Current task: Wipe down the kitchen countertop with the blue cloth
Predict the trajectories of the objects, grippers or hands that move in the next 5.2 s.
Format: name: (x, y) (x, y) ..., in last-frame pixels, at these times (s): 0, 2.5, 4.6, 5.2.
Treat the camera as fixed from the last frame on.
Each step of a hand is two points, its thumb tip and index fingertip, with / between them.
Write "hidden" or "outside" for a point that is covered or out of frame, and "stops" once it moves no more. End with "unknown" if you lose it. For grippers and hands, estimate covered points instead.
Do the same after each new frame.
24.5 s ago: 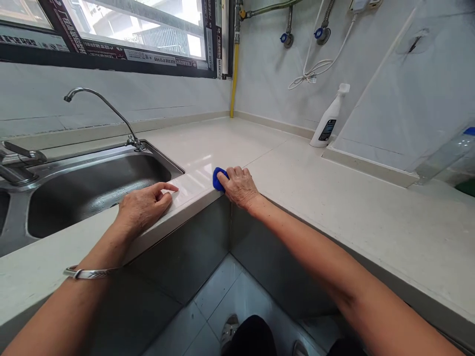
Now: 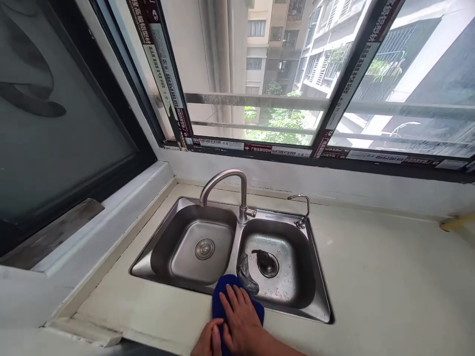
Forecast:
blue cloth: (235, 307) (224, 264) (309, 263) (290, 263)
right hand: (223, 328)/(220, 295) (225, 261)/(221, 257) (294, 270)/(290, 262) (288, 254)/(289, 257)

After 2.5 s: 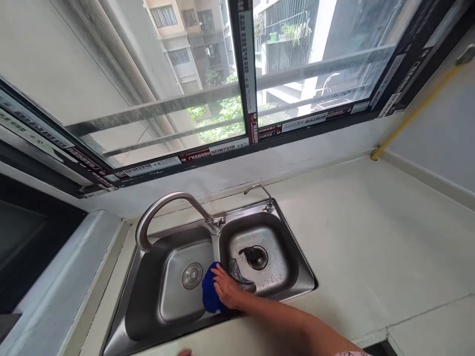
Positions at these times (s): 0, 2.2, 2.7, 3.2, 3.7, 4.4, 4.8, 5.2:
blue cloth: (214, 288) (292, 241) (275, 251) (316, 234) (308, 233) stops
small dark scrap: (251, 254) (251, 254) (251, 254) (251, 254) (251, 254) (257, 251) (253, 279) (262, 260)
right hand: (213, 285)/(209, 282) (282, 253)/(277, 248) (270, 244)/(273, 246) (316, 233)/(317, 228) (310, 240)/(311, 232) stops

